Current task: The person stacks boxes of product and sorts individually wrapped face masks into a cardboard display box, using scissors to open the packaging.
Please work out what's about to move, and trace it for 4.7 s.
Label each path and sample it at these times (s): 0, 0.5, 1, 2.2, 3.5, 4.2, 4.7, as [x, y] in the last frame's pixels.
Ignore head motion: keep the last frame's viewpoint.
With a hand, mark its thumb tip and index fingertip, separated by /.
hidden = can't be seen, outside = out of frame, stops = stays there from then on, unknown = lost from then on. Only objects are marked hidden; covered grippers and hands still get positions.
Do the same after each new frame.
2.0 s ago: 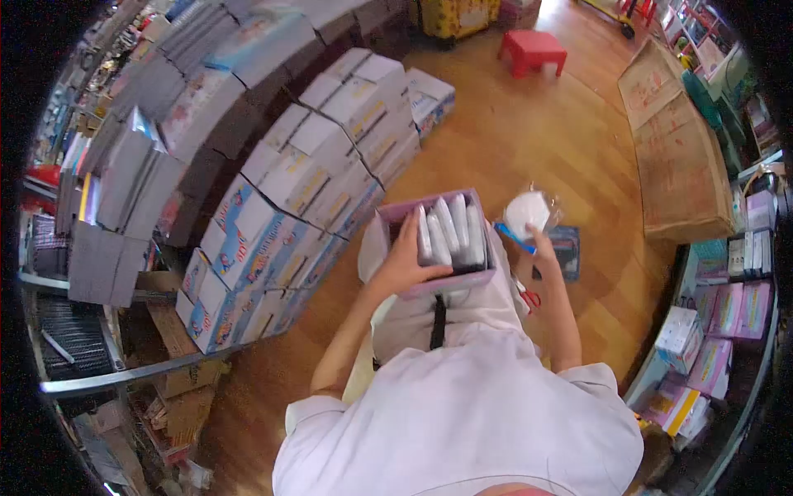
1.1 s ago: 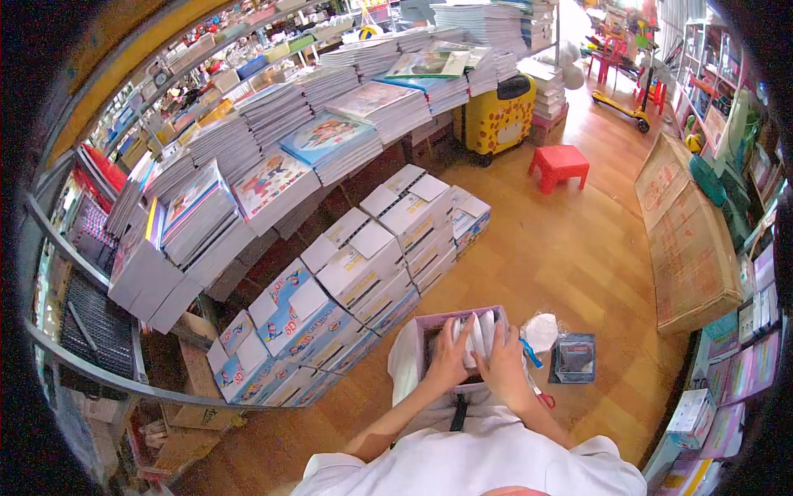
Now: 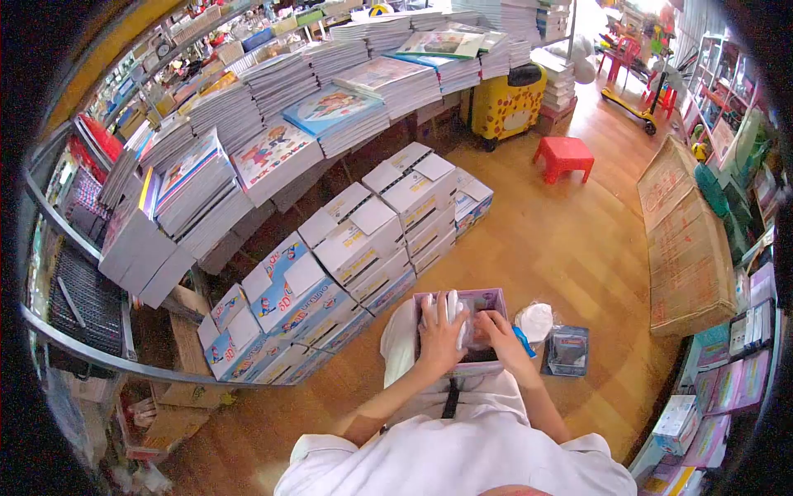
stack of wrapped white masks: [449, 320] [451, 322] [458, 317] [450, 399] [439, 397] [443, 388] [450, 384]
clear plastic bag with dark mask: hidden hidden hidden [457, 432] [459, 432] [461, 384] [461, 384]
left hand: [461, 349]/[467, 310] [457, 350]/[462, 319] [442, 343]/[444, 306] [421, 430]/[418, 423] [425, 415]/[399, 368] [393, 391]/[408, 361] [432, 387]/[418, 357]
right hand: [484, 315]/[476, 317] [487, 320]/[479, 313] [496, 318]/[507, 294] [480, 424]/[472, 384] [464, 437]/[468, 374] [490, 385]/[479, 365] [474, 387]/[483, 362]

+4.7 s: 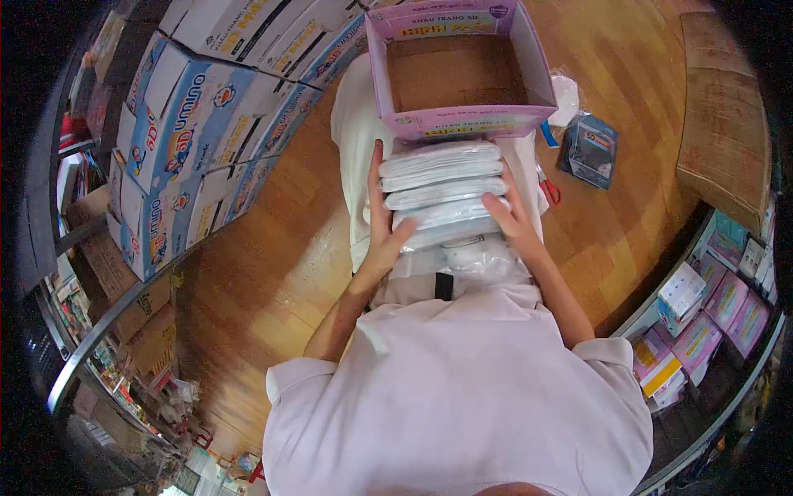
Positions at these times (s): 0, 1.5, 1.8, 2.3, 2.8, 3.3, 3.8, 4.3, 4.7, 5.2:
pink cardboard display box: [456, 72] [456, 72] [456, 72] [462, 82] [469, 72] [469, 68] [463, 56] [457, 69] [460, 69] [466, 66]
stack of wrapped white masks: [444, 192] [497, 203] [521, 24] [439, 52] [407, 56] [428, 50] [425, 42] [418, 41] [425, 50] [419, 45]
clear plastic bag with dark mask: [463, 258] [463, 258] [463, 258] [463, 258] [463, 258] [438, 201] [545, 130] [461, 86] [443, 97] [433, 99]
left hand: [411, 209]/[382, 146] [457, 290]/[402, 189] [494, 125]/[407, 15] [408, 105]/[373, 55] [424, 93]/[348, 30] [425, 90]/[386, 6] [424, 93]/[385, 8] [403, 93]/[374, 10] [408, 92]/[379, 9] [419, 73]/outside
right hand: [484, 198]/[495, 152] [547, 282]/[579, 106] [615, 117]/outside [476, 76]/outside [442, 77]/[368, 16] [449, 222]/[437, 167] [603, 138]/[581, 101] [503, 51]/[475, 30] [481, 98]/[490, 76] [458, 101]/[471, 86]

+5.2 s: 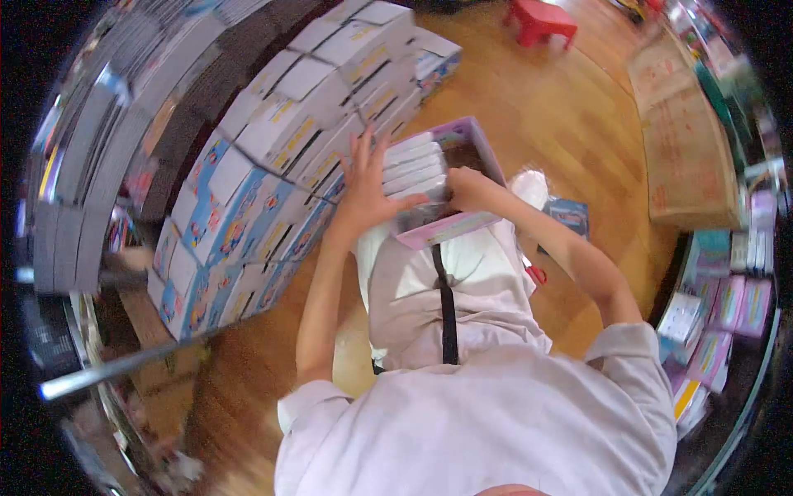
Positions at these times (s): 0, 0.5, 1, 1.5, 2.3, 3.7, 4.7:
pink cardboard display box: [446, 184] [457, 181] [448, 226] [447, 228] [445, 215] stops
stack of wrapped white masks: [414, 171] [422, 177] [418, 231] [418, 223] hidden [417, 215] [417, 215]
white mask pack with blue header: [529, 190] [529, 190] [525, 195] [531, 197] [635, 228] [505, 341] [482, 297]
left hand: [415, 193]/[392, 137] [447, 227]/[452, 208] [442, 297]/[465, 271] [446, 291]/[465, 266] [537, 242]/[541, 90] [439, 303]/[459, 299] [461, 289]/[433, 292]
right hand: [445, 210]/[454, 197] [577, 215]/[583, 211] [529, 202]/[540, 181] [540, 188]/[543, 183] [666, 204]/[654, 191] [555, 284]/[536, 295] [576, 284]/[526, 210]

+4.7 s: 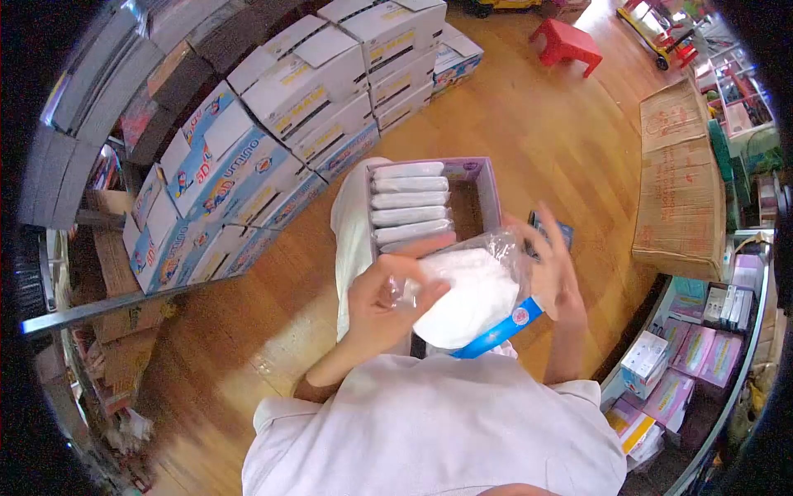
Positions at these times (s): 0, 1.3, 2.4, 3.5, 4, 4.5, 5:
stack of wrapped white masks: [410, 205] [410, 205] [396, 197] [394, 197] [402, 202] stops
white mask pack with blue header: [468, 298] [458, 200] [457, 209] [454, 204] [447, 207] stops
dark mask packets: [551, 236] [551, 236] [546, 245] [572, 236] [511, 205] [474, 202] [473, 201]
left hand: [446, 286]/[418, 284] [443, 273]/[451, 247] [453, 243]/[457, 205] [449, 244]/[455, 204] stops
right hand: [561, 301]/[522, 220] [449, 204]/[470, 178] [547, 249]/[551, 249] [576, 230]/[578, 216] [522, 180]/[535, 166] [464, 190]/[479, 179] [472, 205]/[480, 205]

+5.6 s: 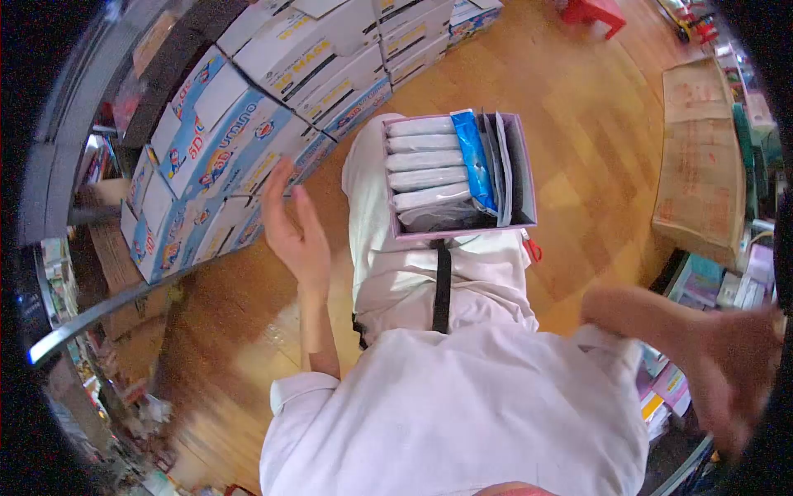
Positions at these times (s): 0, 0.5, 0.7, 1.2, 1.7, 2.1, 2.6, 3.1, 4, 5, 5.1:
white mask pack with blue header: [473, 161] [473, 161] [473, 161] [473, 161] [473, 161] [473, 161] [473, 161] [477, 141] [497, 145] [498, 154] [496, 154]
dark mask packets: [501, 167] [501, 167] [501, 167] [501, 167] [501, 167] [501, 167] [501, 167] [500, 147] [516, 154] [515, 166] [515, 166]
left hand: [298, 189]/[289, 166] [302, 193]/[291, 167] [315, 193]/[311, 172] [323, 199]/[323, 177] [326, 204]/[325, 184] [334, 204]/[336, 186] [377, 201]/[378, 177] [451, 179]/[441, 140] [488, 205]/[502, 178] [489, 199]/[489, 155] [485, 200]/[485, 149]

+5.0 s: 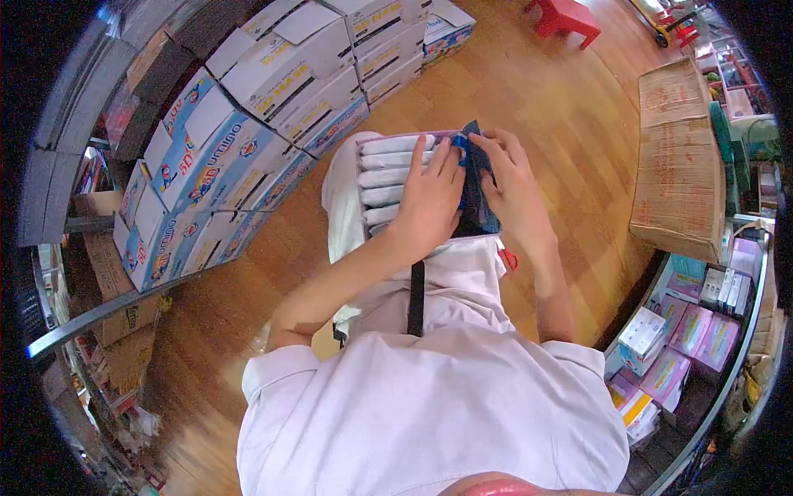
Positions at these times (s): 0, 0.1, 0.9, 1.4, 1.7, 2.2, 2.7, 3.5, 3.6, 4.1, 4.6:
white mask pack with blue header: [460, 167] [458, 168] [457, 178] [449, 182] [453, 184] [460, 186] stops
dark mask packets: [478, 177] [478, 178] [474, 158] [472, 171] [473, 165] [477, 179] [473, 173] [465, 174] [464, 177] [464, 176] [468, 185]
left hand: [455, 210]/[454, 168] [452, 211]/[451, 163] [454, 201]/[458, 149] [453, 200]/[458, 161] [459, 177]/[460, 158] [464, 154]/[462, 138] [454, 143]/[471, 138] [450, 142]/[461, 141] [454, 140]/[459, 144] [362, 162]/[365, 145] [317, 190]/[329, 169]
right hand: [492, 176]/[477, 138] [492, 176]/[477, 138] [476, 186]/[478, 162] [470, 202]/[464, 190] [469, 207]/[464, 197] [476, 217]/[476, 211] [481, 220]/[475, 215] [471, 212]/[476, 199] [468, 211]/[474, 199] [475, 180]/[475, 159] [494, 195]/[512, 162]

